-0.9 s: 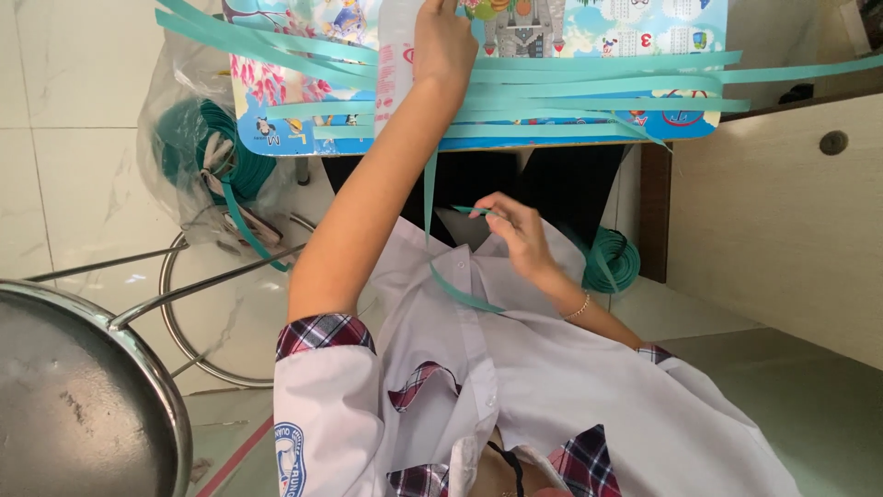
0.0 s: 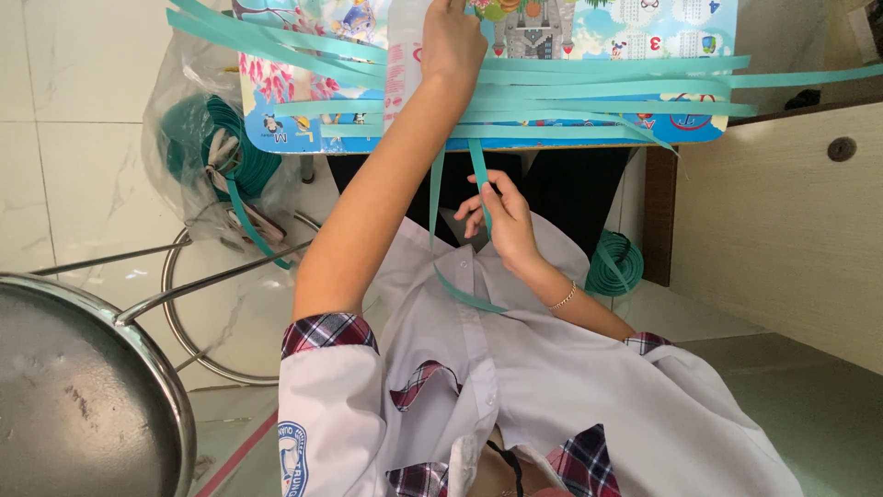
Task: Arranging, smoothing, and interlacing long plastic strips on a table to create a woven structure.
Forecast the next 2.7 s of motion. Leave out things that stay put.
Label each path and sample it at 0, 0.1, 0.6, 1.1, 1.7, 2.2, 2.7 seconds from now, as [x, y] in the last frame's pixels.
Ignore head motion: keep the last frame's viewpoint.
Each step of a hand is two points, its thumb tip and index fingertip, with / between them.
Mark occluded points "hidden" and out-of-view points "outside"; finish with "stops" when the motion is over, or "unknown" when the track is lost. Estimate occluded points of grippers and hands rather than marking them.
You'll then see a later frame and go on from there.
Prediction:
right hand: [483, 184]/[469, 183] [480, 182]/[467, 180] [464, 174]/[448, 180] [472, 165]/[452, 176] [471, 162]/[450, 170] [467, 162]/[449, 153] [471, 162]/[446, 150]

